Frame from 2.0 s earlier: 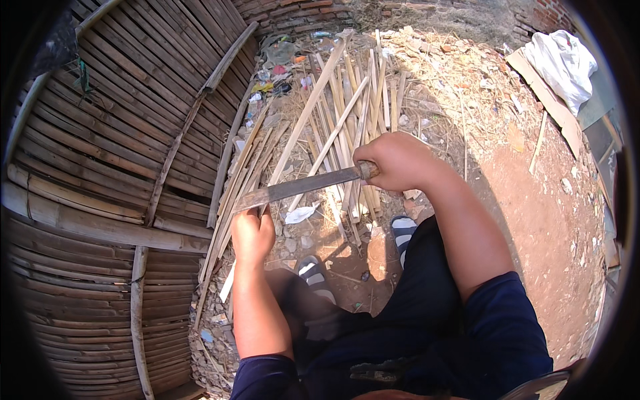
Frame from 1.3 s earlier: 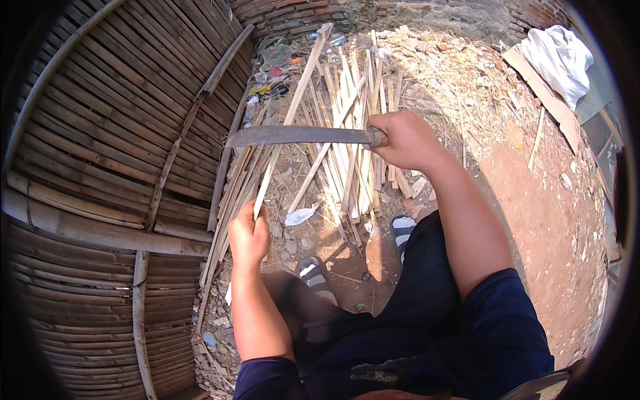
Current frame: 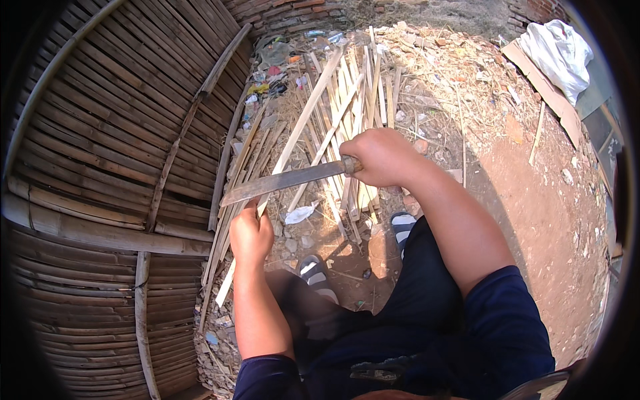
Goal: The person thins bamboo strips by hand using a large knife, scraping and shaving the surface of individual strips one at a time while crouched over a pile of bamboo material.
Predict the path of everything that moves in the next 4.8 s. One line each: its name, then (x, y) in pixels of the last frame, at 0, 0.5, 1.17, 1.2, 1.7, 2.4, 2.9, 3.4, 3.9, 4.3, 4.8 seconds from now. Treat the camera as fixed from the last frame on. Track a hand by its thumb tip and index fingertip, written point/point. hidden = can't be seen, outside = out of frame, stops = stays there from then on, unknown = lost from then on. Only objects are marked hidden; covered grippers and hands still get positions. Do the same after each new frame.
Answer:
large knife with wooden handle: (302, 175) (316, 137) (322, 130) (319, 142) (344, 74) (346, 80) (363, 73) (365, 74) (325, 124) (330, 113) (343, 87)
right hand: (358, 169)/(356, 157) (368, 152)/(372, 137) (374, 148)/(379, 134) (370, 155)/(376, 140) (382, 114)/(390, 105) (388, 117)/(396, 110) (395, 114)/(403, 105) (396, 115)/(405, 108) (373, 136)/(384, 125) (377, 134)/(387, 124) (383, 121)/(393, 113)

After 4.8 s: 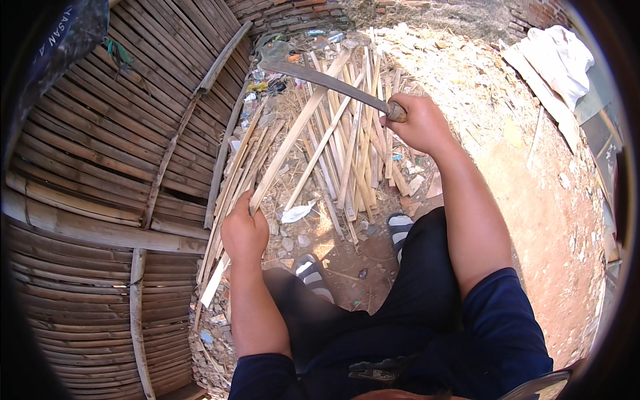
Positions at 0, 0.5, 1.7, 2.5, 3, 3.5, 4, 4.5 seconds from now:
large knife with wooden handle: (342, 87) (343, 89) (346, 93) (346, 89) (344, 82) (344, 94) (309, 137) (298, 177)
long pale bamboo strip: (279, 158) (273, 159) (273, 157) (270, 158) (267, 157) (268, 157) (285, 155) (296, 161)
left hand: (254, 210)/(249, 192) (250, 212)/(243, 192) (249, 209)/(242, 193) (247, 207)/(242, 193) (242, 210)/(238, 192) (240, 208)/(236, 190) (254, 207)/(251, 188) (263, 203)/(261, 185)
right hand: (382, 122)/(392, 114) (382, 122)/(391, 116) (382, 129)/(389, 116) (381, 130)/(391, 121) (381, 127)/(389, 118) (380, 133)/(388, 125) (368, 156)/(366, 139) (358, 169)/(352, 159)

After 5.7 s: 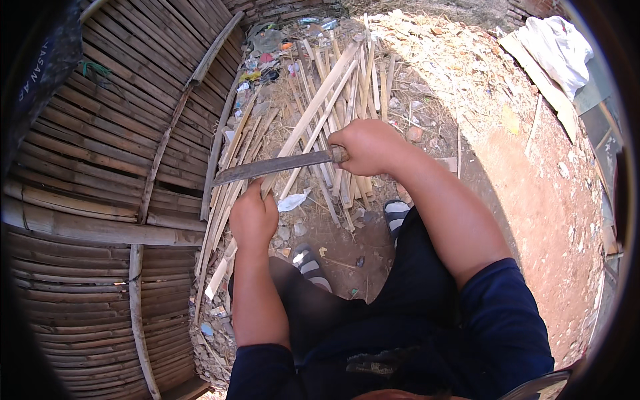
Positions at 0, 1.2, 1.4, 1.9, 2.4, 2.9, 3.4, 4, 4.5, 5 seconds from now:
large knife with wooden handle: (290, 162) (280, 143) (290, 129) (304, 106) (304, 112) (340, 67) (352, 47) (295, 84) (292, 105) (313, 93)
long pale bamboo strip: (289, 146) (286, 151) (288, 145) (288, 147) (287, 147) (293, 152) (297, 154) (281, 157) stops
left hand: (266, 193)/(261, 180) (265, 196)/(261, 182) (267, 193)/(262, 178) (265, 195)/(261, 181) (262, 197)/(262, 182) (270, 196)/(265, 186) (274, 198)/(256, 179) (276, 205)/(259, 191) (282, 208)/(260, 188) (283, 207)/(262, 190)
right hand: (345, 163)/(341, 147) (334, 156)/(337, 143) (339, 155)/(342, 142) (347, 141)/(352, 131) (354, 139)/(356, 126) (366, 119)/(373, 113) (341, 108)/(341, 106) (338, 127)/(344, 112) (341, 139)/(346, 120) (358, 127)/(368, 113)

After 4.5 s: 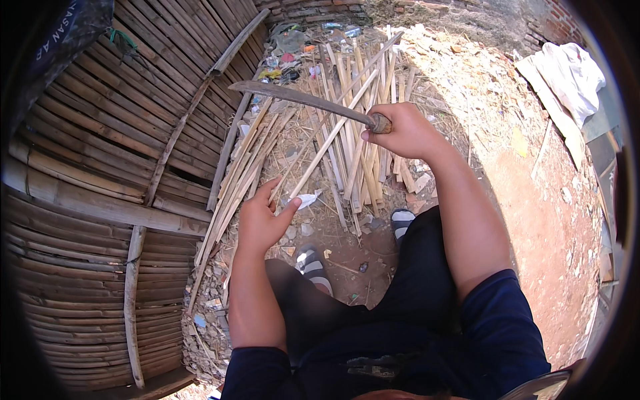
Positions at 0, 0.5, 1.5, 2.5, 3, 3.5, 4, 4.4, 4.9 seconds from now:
large knife with wooden handle: (320, 103) (341, 95) (315, 145) (346, 96) (348, 84) (346, 94) (308, 137) (292, 176) (285, 181)
long pale bamboo strip: (302, 152) (305, 156) (307, 153) (306, 154) (296, 142) (293, 151) (267, 243) (269, 257) (265, 256)
left hand: (298, 203)/(277, 181) (298, 202)/(278, 184) (303, 199)/(289, 184) (299, 200)/(281, 184) (290, 194)/(271, 181) (285, 216)/(278, 204) (270, 325)/(279, 326) (278, 336)/(284, 337) (278, 336)/(283, 335)
right hand: (364, 141)/(369, 124) (380, 132)/(390, 120) (369, 153)/(372, 140) (382, 130)/(392, 121) (384, 126)/(389, 116) (389, 126)/(390, 117) (368, 156)/(362, 146) (351, 180)/(344, 169) (348, 179)/(340, 172)

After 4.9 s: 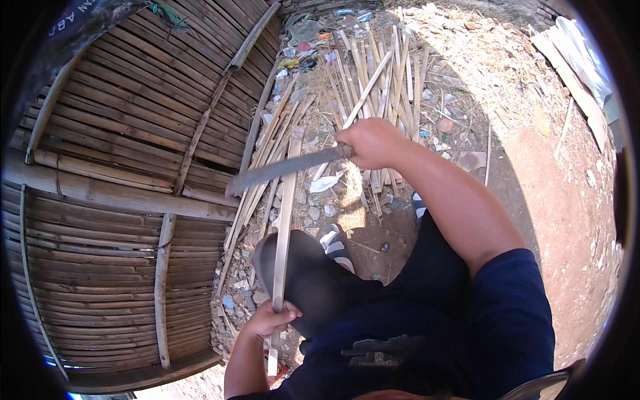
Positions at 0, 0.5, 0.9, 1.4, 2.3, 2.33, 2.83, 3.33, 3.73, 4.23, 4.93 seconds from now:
large knife with wooden handle: (298, 163) (307, 148) (279, 146) (365, 74) (430, 38) (431, 37) (428, 38) (428, 38) (427, 37) (431, 27) (292, 152)
long pale bamboo strip: (284, 235) (283, 233) (266, 208) (309, 202) (335, 152) (334, 152) (334, 156) (335, 158) (336, 157) (329, 162) (298, 124)
left hand: (293, 310)/(299, 311) (295, 314)/(301, 311) (281, 295)/(287, 289) (238, 249)/(261, 218) (154, 289)/(222, 203) (154, 289)/(222, 204) (159, 318)/(228, 217) (163, 325)/(237, 221) (201, 341)/(251, 221) (284, 276)/(257, 248) (305, 230)/(287, 215)
right hand: (357, 158)/(350, 151) (366, 146)/(355, 136) (321, 182)/(323, 169) (343, 105)/(330, 106) (404, 58)/(391, 57) (404, 58)/(391, 57) (404, 58)/(391, 58) (403, 59)/(392, 59) (405, 57)/(391, 59) (404, 55)/(389, 55) (353, 154)/(354, 139)

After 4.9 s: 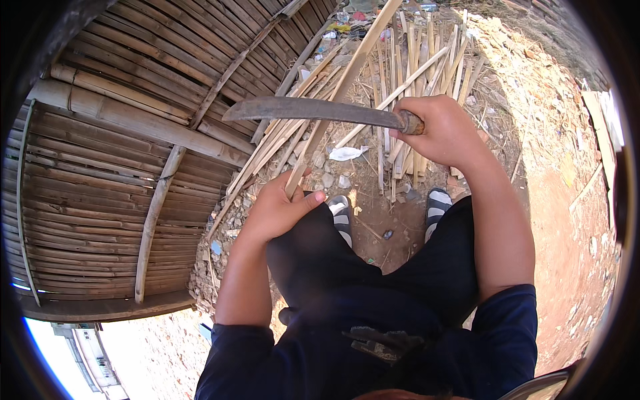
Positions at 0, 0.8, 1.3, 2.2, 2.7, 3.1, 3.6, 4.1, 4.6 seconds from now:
large knife with wooden handle: (333, 111) (376, 68) (374, 65) (436, 33) (386, 66) (360, 109) (386, 89) (396, 70) (389, 77)
long pale bamboo strip: (344, 85) (389, 40) (383, 34) (401, 42) (392, 40) (398, 40) (407, 48) (407, 48) (402, 40)
left hand: (322, 196)/(306, 175) (352, 148)/(331, 133) (344, 149)/(328, 136) (349, 154)/(332, 138) (352, 156)/(338, 141) (358, 157)/(345, 142) (363, 158)/(348, 143) stops
right hand: (396, 132)/(400, 118) (411, 104)/(423, 99) (409, 99)/(425, 81) (439, 88)/(452, 88) (420, 108)/(430, 94) (410, 127)/(413, 110) (428, 122)/(439, 111) (430, 109)/(441, 100) (430, 114)/(437, 102)

